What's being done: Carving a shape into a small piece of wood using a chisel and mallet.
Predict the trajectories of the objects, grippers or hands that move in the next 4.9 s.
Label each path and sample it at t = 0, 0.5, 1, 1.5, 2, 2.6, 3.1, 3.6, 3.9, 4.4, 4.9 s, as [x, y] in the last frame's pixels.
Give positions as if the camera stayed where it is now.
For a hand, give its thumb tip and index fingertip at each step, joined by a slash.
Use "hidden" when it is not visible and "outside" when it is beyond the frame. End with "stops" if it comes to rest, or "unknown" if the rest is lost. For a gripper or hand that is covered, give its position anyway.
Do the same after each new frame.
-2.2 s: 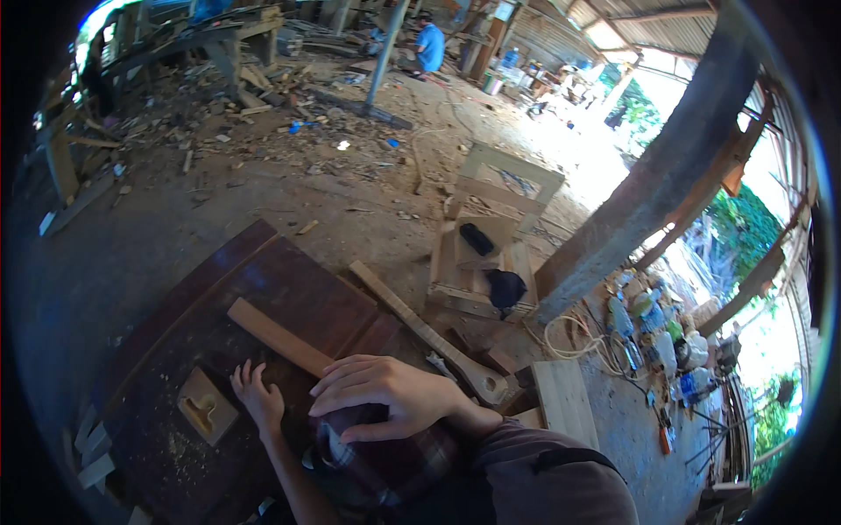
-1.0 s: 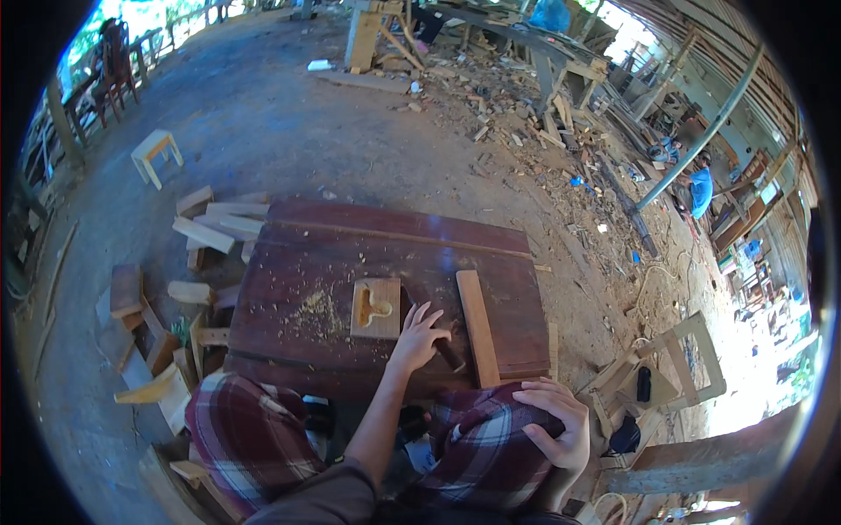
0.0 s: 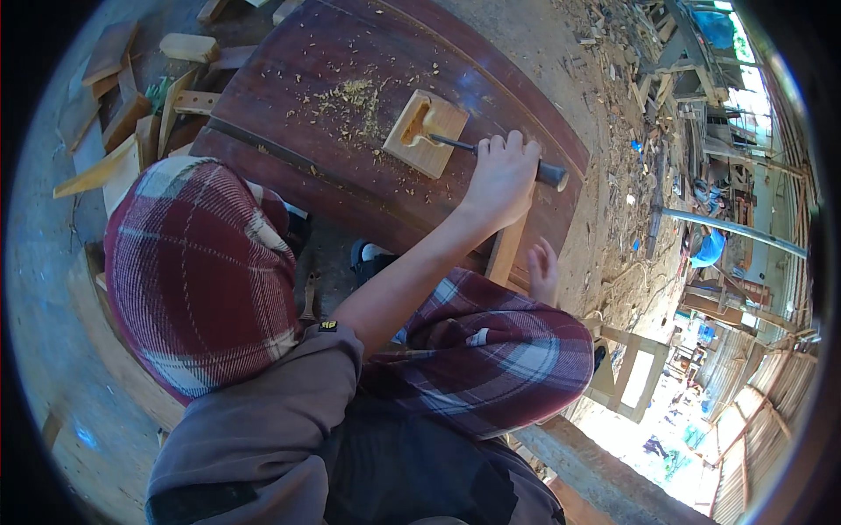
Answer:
dark-handled chisel: [502, 157] [503, 185] [503, 161] [506, 165] [504, 165] [505, 164] [497, 167] [498, 158] [506, 167] [500, 168] [495, 161]
long wooden bar mallet: [511, 230] [513, 220] [510, 229] [509, 235] [508, 239] [625, 270] [569, 217] [594, 236] [585, 223] [588, 226] [570, 217]
left hand: [517, 174]/[529, 154] [532, 211]/[541, 189] [544, 191]/[547, 178] [544, 195]/[550, 181] [545, 188]/[551, 176] [548, 185]/[551, 180] [541, 186]/[542, 184] [542, 178]/[544, 174] [550, 188]/[554, 186] [546, 186]/[549, 183] [544, 175]/[547, 173]
right hand: [534, 253]/[541, 243] [488, 251]/[519, 234] [491, 246]/[524, 234] [490, 245]/[522, 237] [491, 247]/[521, 239] [556, 268]/[559, 263] [534, 271]/[540, 260] [541, 275]/[552, 263] [530, 276]/[541, 261] stops

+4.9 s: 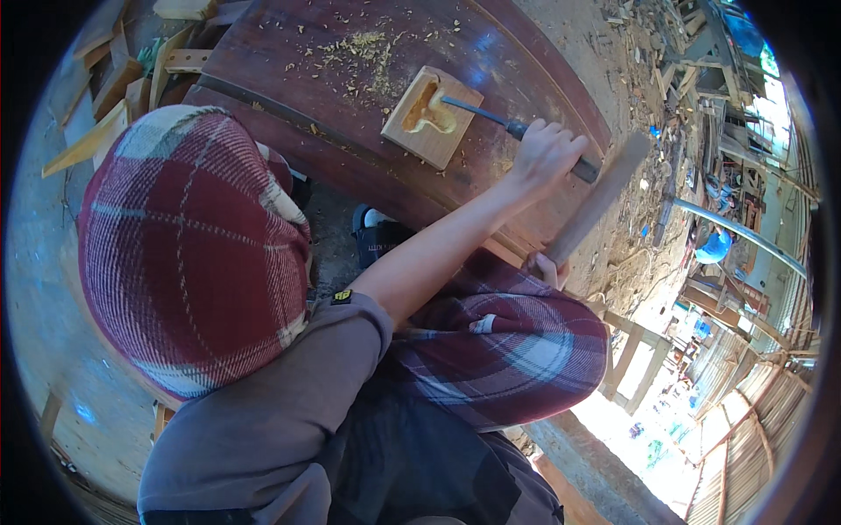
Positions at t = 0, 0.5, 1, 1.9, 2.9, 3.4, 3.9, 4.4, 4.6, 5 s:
dark-handled chisel: [522, 133] [518, 134] [524, 124] [527, 114] [529, 111] [529, 107] [529, 108] [528, 101] [521, 105] [520, 107]
long wooden bar mallet: [595, 203] [627, 241] [631, 236] [617, 218] [618, 216] [616, 215] [615, 215] [641, 233] [589, 193] [600, 205]
left hand: [573, 154]/[576, 153] [568, 159]/[568, 161] [572, 150]/[576, 149] [574, 146]/[584, 131] [577, 132]/[587, 126] [578, 126]/[590, 119] [578, 126]/[588, 120] [580, 119]/[586, 112] [573, 120]/[580, 117] [570, 120]/[575, 119]
right hand: [541, 261]/[555, 244] [569, 266]/[570, 252] [570, 273]/[574, 256] [557, 268]/[562, 250] [558, 271]/[563, 252] [558, 271]/[562, 252] [556, 271]/[562, 252] [593, 251]/[598, 238] [553, 230]/[557, 218] [564, 231]/[567, 221]

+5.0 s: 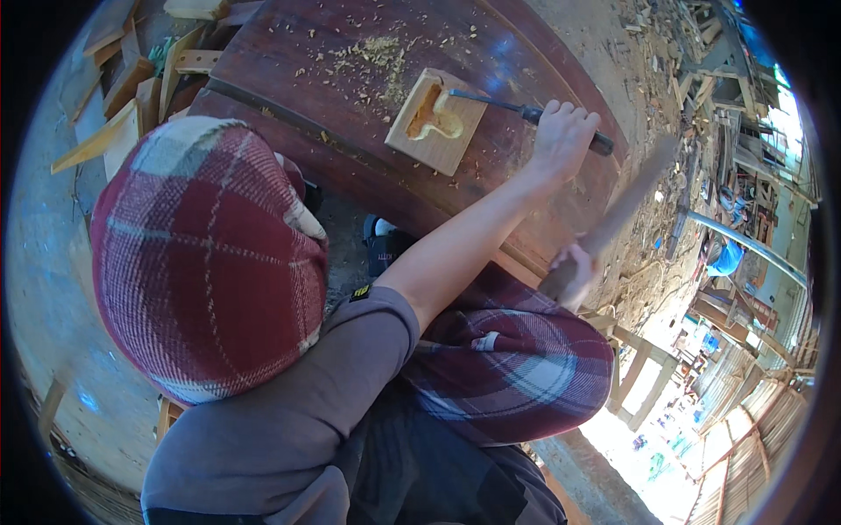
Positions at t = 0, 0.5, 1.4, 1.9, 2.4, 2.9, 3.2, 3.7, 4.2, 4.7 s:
dark-handled chisel: [534, 115] [525, 111] [528, 113] [541, 142] [552, 171] [560, 173] [556, 174] [562, 162] [557, 161] [546, 153]
long wooden bar mallet: [614, 219] [623, 231] [552, 210] [538, 219] [536, 235] [566, 233] [567, 233] [644, 279] [611, 238] [634, 255]
small carved wood block: [436, 122] [436, 122] [436, 122] [458, 124] [455, 121] stops
left hand: [585, 130]/[590, 129] [579, 126]/[584, 124] [585, 124]/[595, 114] [580, 191]/[582, 184] [586, 221]/[596, 217] [587, 221]/[606, 215] [585, 217]/[603, 213] [604, 200]/[615, 194] [601, 192]/[606, 194] [590, 184]/[595, 185]
right hand: [576, 245]/[579, 235] [586, 244]/[583, 231] [530, 246]/[547, 237] [528, 280]/[551, 257] [531, 304]/[551, 278] [541, 299]/[565, 276] [544, 300]/[569, 277] [596, 293]/[608, 280] [572, 277]/[576, 263] [584, 279]/[591, 268]

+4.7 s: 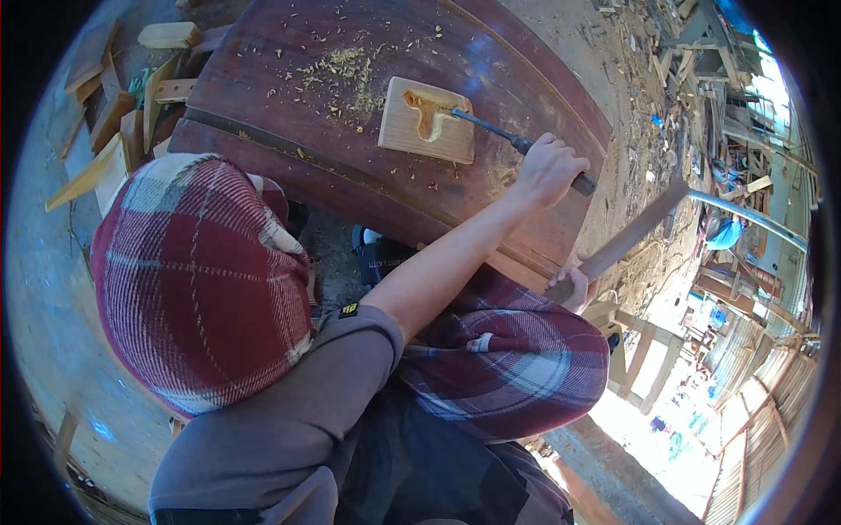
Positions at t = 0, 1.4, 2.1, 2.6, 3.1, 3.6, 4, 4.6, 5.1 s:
dark-handled chisel: [526, 146] [538, 150] [537, 147] [540, 114] [530, 122] [547, 153] [561, 173] [540, 187] [535, 194]
long wooden bar mallet: [624, 240] [641, 267] [555, 224] [497, 224] [504, 224] [476, 228] [529, 238] [596, 235] [598, 233]
small carved wood block: [427, 119] [427, 119] [427, 119] [428, 120] [421, 120] [451, 110] [463, 113] stops
left hand: [572, 173]/[578, 174] [585, 184]/[594, 177] [573, 175]/[597, 158] [573, 126]/[584, 96] [561, 134]/[574, 110] [576, 171]/[597, 156] [589, 211]/[619, 202] [572, 226]/[590, 218] [566, 245]/[563, 232]
right hand: [574, 269]/[582, 257] [569, 280]/[594, 269] [533, 280]/[554, 259] [504, 290]/[518, 260] [505, 290]/[523, 262] [502, 292]/[513, 264] [520, 302]/[533, 275] [555, 287]/[581, 284] [556, 288]/[576, 279]

